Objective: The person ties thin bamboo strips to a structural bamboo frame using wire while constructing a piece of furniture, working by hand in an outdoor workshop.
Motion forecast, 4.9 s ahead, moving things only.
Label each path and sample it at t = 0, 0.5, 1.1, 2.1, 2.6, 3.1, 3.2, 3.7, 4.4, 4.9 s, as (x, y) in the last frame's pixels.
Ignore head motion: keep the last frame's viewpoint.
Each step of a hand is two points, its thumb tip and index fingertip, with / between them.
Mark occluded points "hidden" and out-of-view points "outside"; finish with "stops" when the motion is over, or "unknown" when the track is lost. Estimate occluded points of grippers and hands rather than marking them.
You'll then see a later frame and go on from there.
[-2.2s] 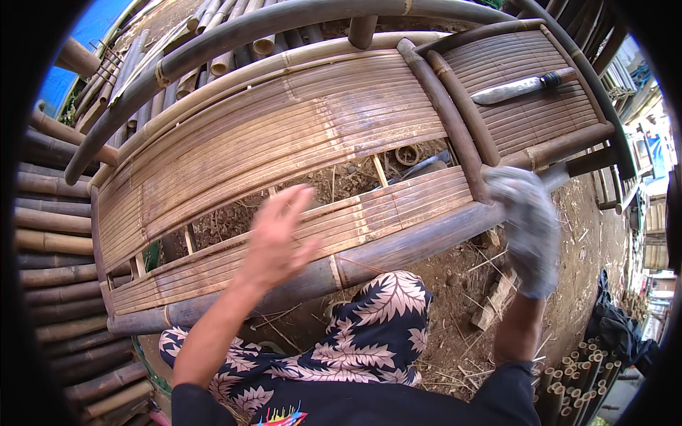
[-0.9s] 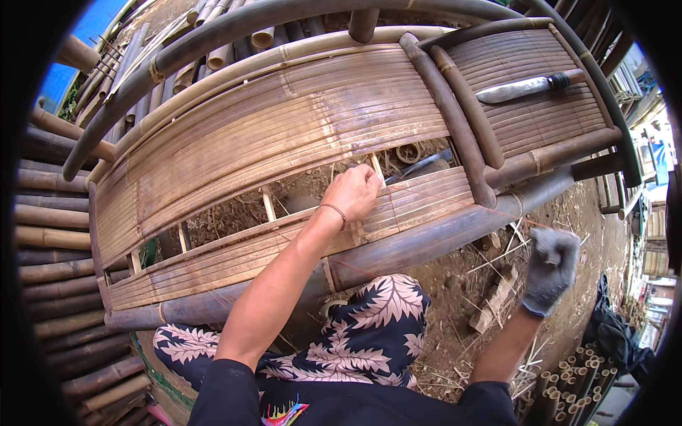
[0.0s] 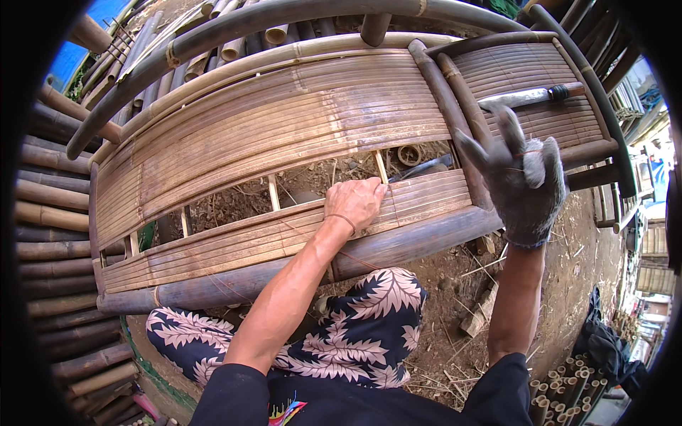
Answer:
thin copper wire: (437, 174) (412, 214) (391, 201) stops
thin copper wire: (288, 227) (288, 227) (344, 222) (282, 207) (325, 248) (303, 202) (313, 203) (323, 227) (290, 227) (290, 227)
thin copper wire: hidden hidden hidden hidden (207, 253) (207, 253) (207, 253) (207, 253) (242, 234) (238, 207)
left hand: (384, 185)/(376, 192) (388, 187)/(379, 191) (334, 234)/(336, 225) (282, 207)/(279, 213) (396, 320)/(377, 309) (273, 210)/(270, 221) (279, 208)/(274, 216) (276, 213)/(274, 214) (210, 254)/(206, 248) (176, 234)/(187, 228)
right hand: (512, 137)/(486, 157) (444, 234)/(447, 248) (365, 248)/(376, 207) (279, 217)/(283, 202) (343, 192)/(351, 226) (351, 151)/(326, 185) (328, 177)/(345, 190) (341, 244)/(348, 243) (214, 283)/(223, 252) (353, 188)/(376, 177)

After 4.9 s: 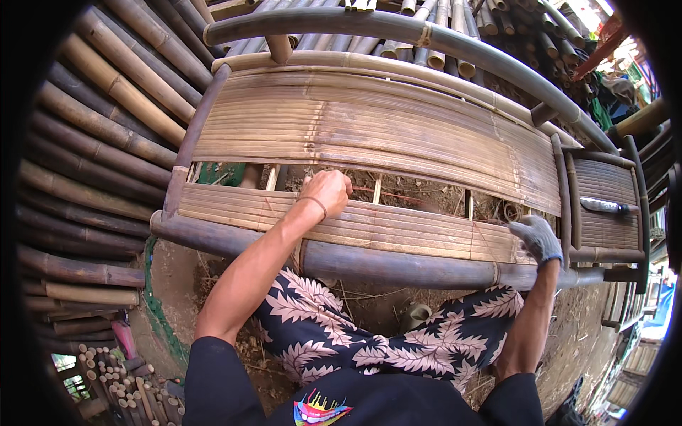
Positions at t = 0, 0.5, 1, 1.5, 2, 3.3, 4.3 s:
thin copper wire: (400, 197) (384, 196) (364, 183) (382, 201) (403, 240) (372, 221) (372, 221)
thin copper wire: (266, 206) (266, 206) (266, 206) (266, 206) (266, 206) hidden (276, 173)
left hand: (335, 193)/(345, 192) (362, 190)/(363, 196) (345, 197)/(348, 197) (384, 206)/(378, 207) (438, 310)/(434, 302) (293, 217)/(312, 210) (254, 178)/(267, 173)
right hand: (512, 226)/(520, 224) (391, 210)/(395, 189) (402, 197)/(404, 200) (383, 208)/(388, 197) (490, 207)/(479, 219) (500, 255)/(502, 254) (342, 182)/(357, 185)

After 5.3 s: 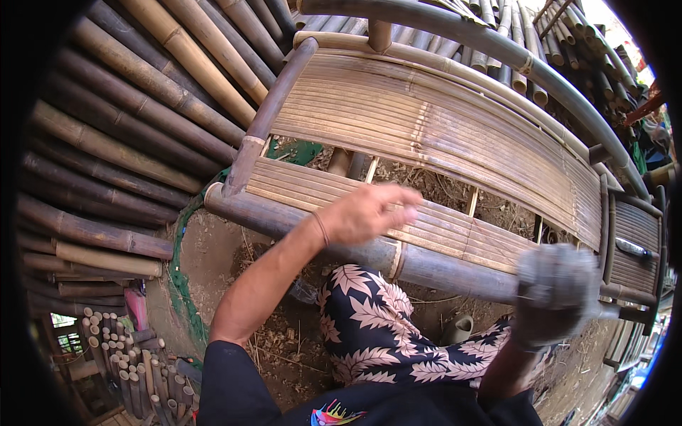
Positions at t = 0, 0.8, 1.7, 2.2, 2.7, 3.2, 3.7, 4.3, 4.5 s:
thin copper wire: (432, 218) (441, 212) (388, 228) (374, 233) (383, 246) (381, 237) (411, 243) (403, 177) (369, 212)
left hand: (414, 220)/(415, 204) (418, 221)/(424, 195) (369, 207)/(363, 219) (374, 231)/(375, 246) (372, 231)/(370, 246) (361, 224)/(362, 241) (396, 242)/(397, 259) (358, 181)/(349, 190) (358, 183)/(352, 188)
right hand: (557, 268)/(547, 271) (538, 222)/(519, 211) (416, 235)/(413, 229) (383, 231)/(375, 223) (385, 220)/(380, 227) (384, 228)/(382, 230) (441, 268)/(445, 240) (436, 165)/(438, 187) (374, 252)/(382, 255)

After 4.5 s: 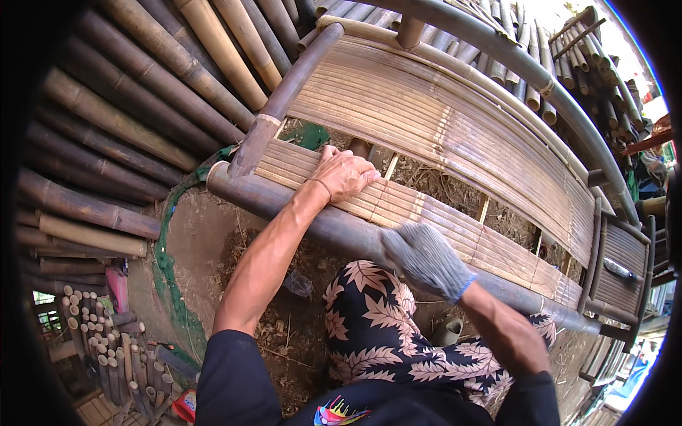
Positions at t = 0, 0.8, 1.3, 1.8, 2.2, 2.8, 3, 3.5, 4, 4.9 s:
thin copper wire: (384, 208) (388, 194) (388, 194) (388, 194) (393, 183) (402, 165) (390, 150) (376, 158) (400, 170) (386, 160)
long thin bamboo strip: (518, 212) (518, 210) (510, 229) (505, 232) (517, 235) stops
left hand: (377, 177)/(368, 181) (381, 151)/(384, 142) (367, 151)/(353, 148) (368, 159)/(351, 163) (411, 202)/(418, 186) (398, 157)/(397, 163) (344, 132)/(348, 137) (349, 162)/(358, 165) (390, 162)/(396, 163) (385, 159)/(377, 160)
right hand: (391, 250)/(397, 253) (470, 194)/(477, 187) (459, 205)/(472, 206) (451, 200)/(461, 203) (561, 272)/(547, 281) (407, 182)/(433, 111) (450, 166)/(444, 173) (399, 168)/(403, 171) (407, 194)/(437, 121) (400, 168)/(399, 162)

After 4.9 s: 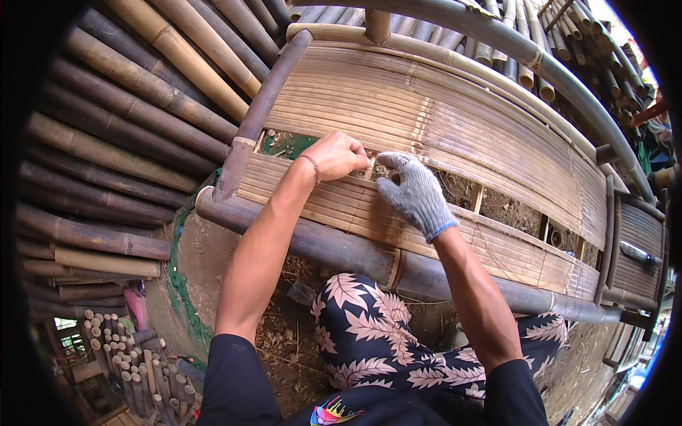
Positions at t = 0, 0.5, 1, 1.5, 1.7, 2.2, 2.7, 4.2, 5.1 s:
thin copper wire: (485, 247) (485, 247) (485, 247) (485, 247) (485, 247) (485, 247) (485, 247) (512, 243) (503, 224)
thin copper wire: (373, 163) (437, 224) (405, 176) (385, 213) (361, 206) (398, 197) (392, 218) (392, 209) (392, 209)
left hand: (367, 163)/(360, 166) (440, 277)/(432, 269) (362, 169)/(355, 171) (363, 174)/(357, 182) (358, 178)/(357, 167) (398, 189)/(393, 188) (409, 145)/(405, 156) (479, 226)/(482, 219) (485, 220)/(472, 221)
right hand: (381, 173)/(381, 165) (533, 208)/(500, 224) (518, 149)/(486, 188) (403, 260)/(411, 257) (420, 287)/(421, 260) (424, 208)/(415, 185) (461, 188)/(473, 199) (494, 259)/(489, 257) (482, 229)/(486, 217)

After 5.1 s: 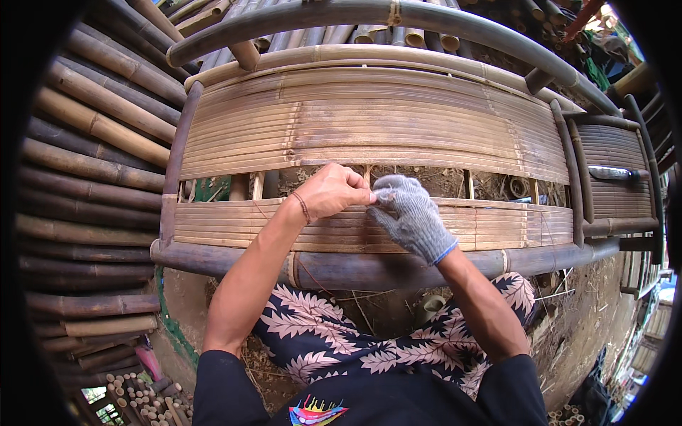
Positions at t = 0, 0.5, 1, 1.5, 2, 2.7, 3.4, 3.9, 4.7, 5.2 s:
thin copper wire: (475, 218) (475, 218) (475, 218) (475, 218) (475, 218) (424, 230) (402, 199) (400, 208) (434, 201) (450, 226)
thin copper wire: (373, 200) (406, 284) (372, 220) (391, 215) (374, 219) stops
left hand: (373, 199)/(364, 204) (356, 195)/(349, 208) (361, 195)/(359, 200) (360, 197)/(356, 210) (375, 201)/(376, 182) (507, 257)/(493, 254) (428, 198)/(422, 196) (456, 202)/(458, 203) (449, 201)/(438, 208) (449, 197)/(440, 204)
right hand: (371, 209)/(374, 195) (443, 301)/(467, 280) (385, 240)/(389, 254) (422, 228)/(429, 230) (423, 297)/(423, 279) (497, 265)/(490, 239) (454, 199)/(451, 200) (492, 199)/(476, 172) (562, 218)/(548, 223) (508, 251)/(511, 256)

